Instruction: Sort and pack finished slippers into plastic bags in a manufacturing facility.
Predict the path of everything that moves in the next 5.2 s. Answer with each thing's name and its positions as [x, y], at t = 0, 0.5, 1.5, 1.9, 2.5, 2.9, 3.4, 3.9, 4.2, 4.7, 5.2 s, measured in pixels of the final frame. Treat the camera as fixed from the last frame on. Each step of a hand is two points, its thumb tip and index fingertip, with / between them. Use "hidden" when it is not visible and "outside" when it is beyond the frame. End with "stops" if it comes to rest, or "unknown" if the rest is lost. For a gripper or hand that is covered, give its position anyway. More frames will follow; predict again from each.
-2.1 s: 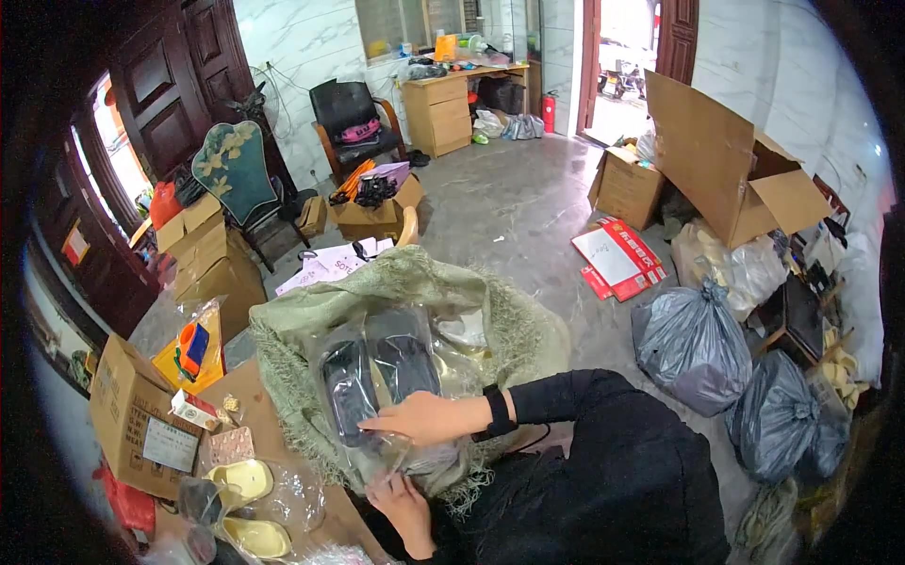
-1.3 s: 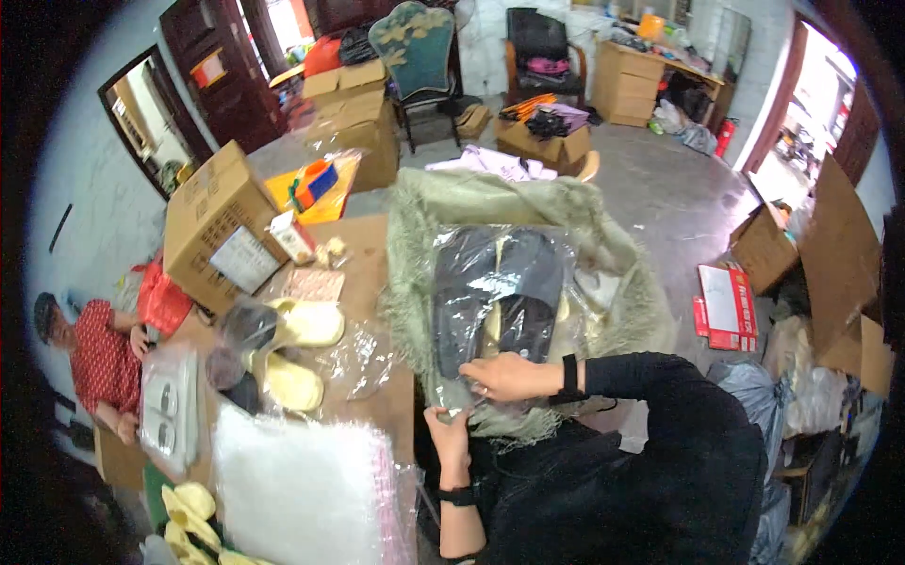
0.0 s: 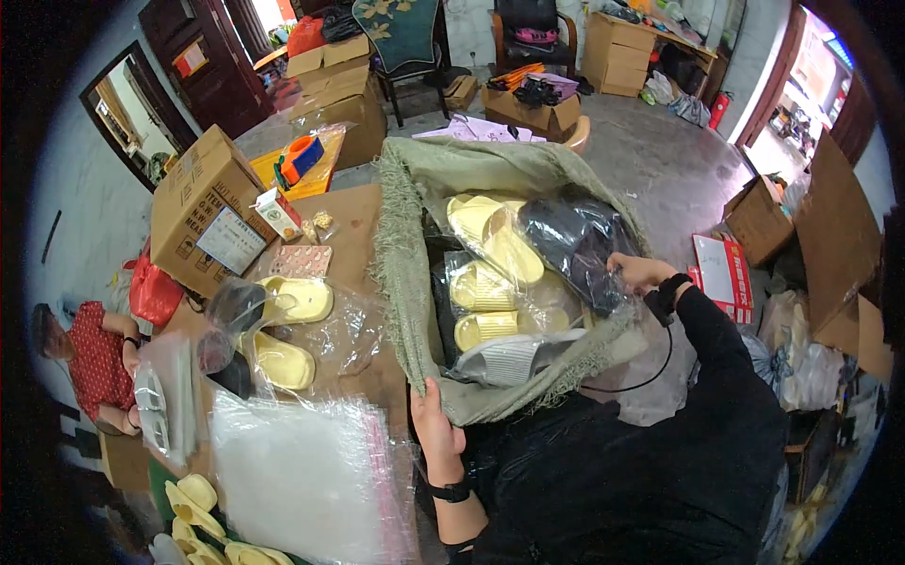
bagged pair of black slippers: [229, 333] [229, 333] [229, 333] [229, 333] [229, 333] [229, 333] [229, 333] [229, 333] [197, 356] [289, 182] [494, 185]
green woven sack: [509, 280] [511, 281] [512, 278] [529, 278] [523, 282] [511, 279] [491, 268] [494, 254] [508, 251] [502, 285] [503, 278]
left hand: [427, 379]/[428, 365] [434, 382]/[434, 365] [433, 383]/[435, 370] [435, 381]/[435, 366] [432, 385]/[433, 371] [439, 385]/[437, 371] [448, 372]/[448, 356] [449, 375]/[449, 361] [449, 378]/[447, 364] [426, 381]/[424, 367] [418, 385]/[413, 371]
right hand: [623, 284]/[608, 273] [598, 298]/[583, 293] [580, 228]/[590, 217] [664, 240]/[675, 224] [648, 275]/[656, 258] [572, 269]/[563, 253] [461, 298]/[421, 267] [258, 333]/[217, 332] [233, 304]/[226, 299] [431, 73]/[411, 73] [552, 152]/[542, 147]

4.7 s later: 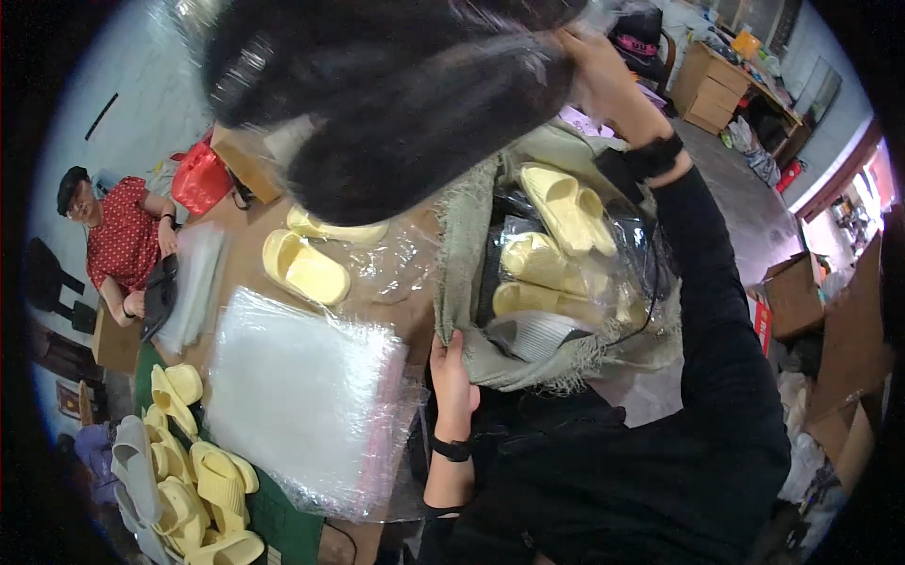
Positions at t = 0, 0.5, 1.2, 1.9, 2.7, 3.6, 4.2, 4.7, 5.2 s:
bagged pair of black slippers: [389, 99] [582, 165] [534, 282] [543, 300] [543, 300] [543, 300] [541, 291] stops
bagged pair of yellow slippers: [322, 247] [322, 247] [322, 247] [323, 240] [555, 226] [645, 293] stops
green woven sack: [559, 261] [563, 256] [565, 245] [567, 242] [560, 270] [576, 263] [575, 263] [552, 241] [552, 241]
left hand: [458, 332]/[458, 318] [449, 333]/[448, 318] [466, 331]/[464, 316] [471, 336]/[468, 320] [450, 336]/[449, 326] [466, 335]/[462, 322] [466, 336]/[458, 322] [456, 383]/[476, 366] [436, 409]/[473, 416]
right hand: [555, 44]/[536, 37] [642, 153]/[634, 145] [551, 347]/[543, 340] [391, 287]/[380, 264] [646, 151]/[623, 149] [700, 260]/[704, 261] [566, 280]/[575, 260] [265, 537]/[242, 512] [227, 412]/[224, 403]

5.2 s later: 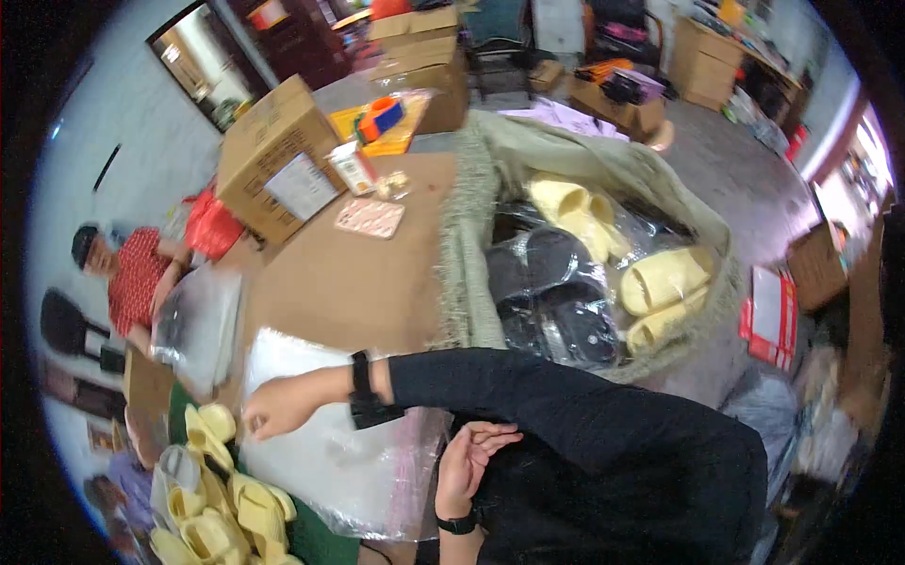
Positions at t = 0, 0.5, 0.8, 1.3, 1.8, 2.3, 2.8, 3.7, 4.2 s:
pair of yellow slippers: outside outside outside outside outside outside [264, 563] [207, 523] [296, 468]
left hand: [459, 431]/[495, 435] [404, 460]/[407, 448] [377, 472]/[345, 472] [369, 470]/[340, 465] [356, 487]/[327, 485] [294, 523]/[267, 536] [275, 549]/outside [271, 519]/[244, 518] [342, 465]/[315, 460]
right hand: [258, 445]/[256, 437] [322, 413]/[311, 406] [367, 379]/[344, 357] [391, 407]/[361, 394] [394, 448]/[365, 432] stops

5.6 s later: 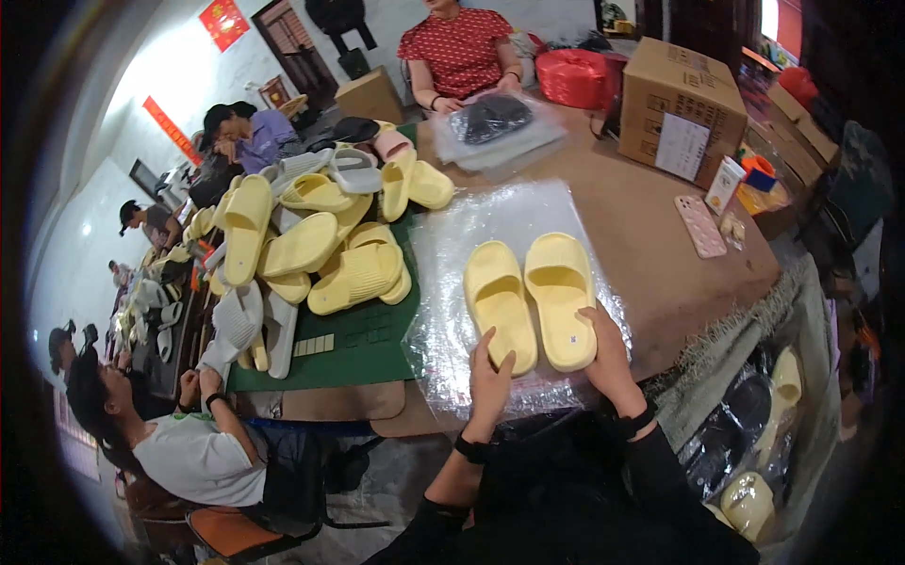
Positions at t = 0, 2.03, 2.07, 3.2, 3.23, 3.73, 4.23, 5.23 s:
pair of yellow slippers: [530, 304] [553, 420] [553, 426] [574, 432] [573, 433] [569, 434] stops
left hand: [510, 354]/[494, 331] [535, 390]/[525, 350] [534, 389]/[525, 349] [524, 383]/[520, 350] [523, 382]/[519, 348] [514, 362]/[495, 326] [493, 354]/[496, 339] [507, 367]/[504, 341]
right hand: [576, 345]/[581, 312] [590, 454]/[559, 427] [591, 456]/[561, 431] [596, 462]/[574, 441] stops

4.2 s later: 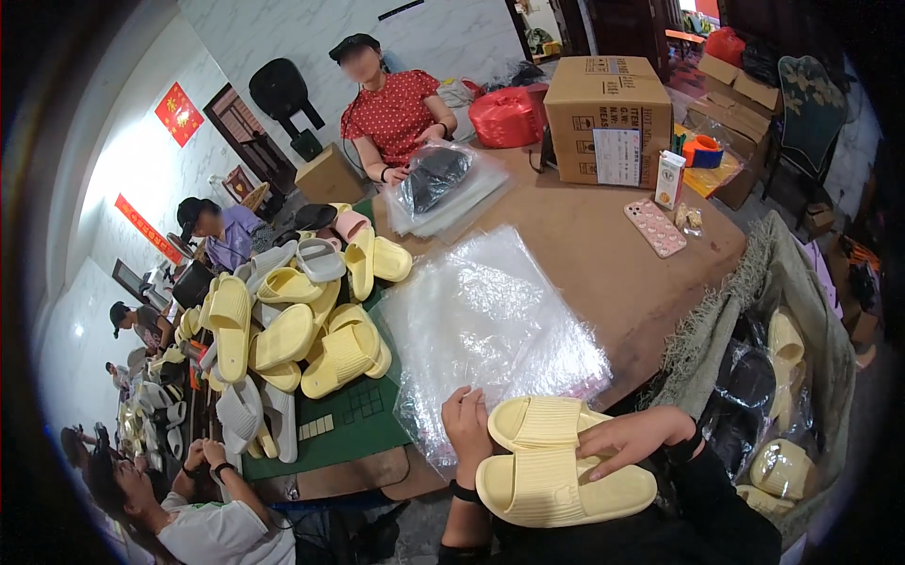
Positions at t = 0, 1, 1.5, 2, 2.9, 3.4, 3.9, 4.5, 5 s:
pair of yellow slippers: [556, 462] [554, 464] [553, 464] [570, 416] [565, 387] [558, 359] [544, 351] [519, 350] [518, 343]
clear plastic bag: [489, 336] [489, 341] [489, 339] [487, 340] [520, 355] [535, 326] [530, 340] [521, 352] [518, 350]
left hand: [479, 403]/[478, 389] [495, 411]/[487, 388] [505, 417]/[492, 390] [480, 406]/[484, 387] [526, 409]/[524, 379] [552, 425]/[562, 396] [498, 416]/[449, 391] [471, 404]/[495, 386] [490, 408]/[501, 393]
right hand: [592, 480]/[563, 467] [593, 482]/[569, 468] [594, 485]/[572, 468] [577, 456]/[587, 429] [561, 432]/[562, 407] [560, 412]/[559, 377] [536, 402]/[541, 373] [495, 374]/[511, 338] [500, 376]/[507, 333]

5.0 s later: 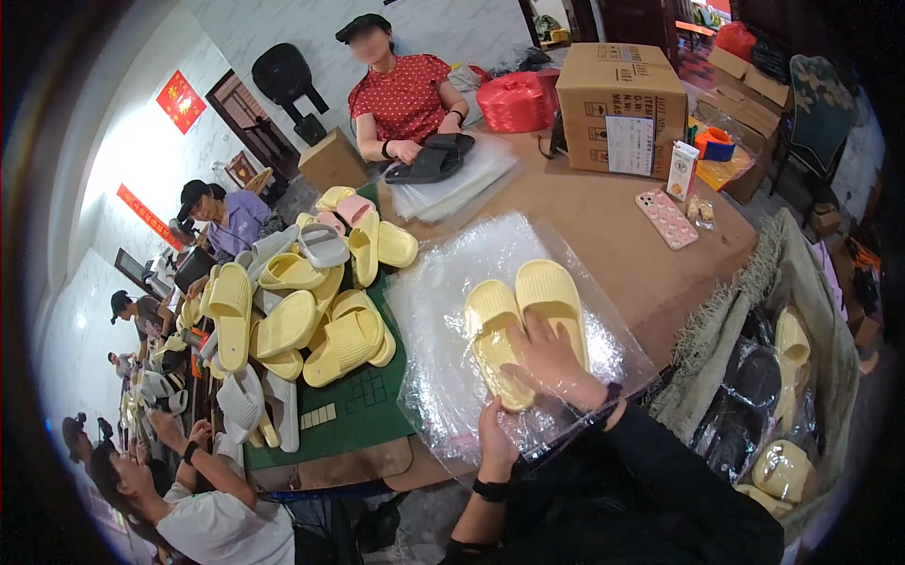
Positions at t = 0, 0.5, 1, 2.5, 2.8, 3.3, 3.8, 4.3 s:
pair of yellow slippers: [526, 332] [520, 333] [520, 324] [519, 308] stops
left hand: [496, 398]/[507, 382] [501, 408]/[509, 390] [508, 404]/[509, 390] [514, 397]/[519, 390] [515, 396]/[520, 392] [517, 399]/[521, 394] [520, 393]/[526, 385] [525, 398]/[520, 385]
right hand: [508, 366]/[515, 322] [553, 397]/[553, 349] [559, 385]/[561, 345] [524, 399]/[529, 394] [526, 396]/[528, 390] [529, 394]/[525, 383] [547, 474]/[539, 459] [533, 419]/[523, 373]

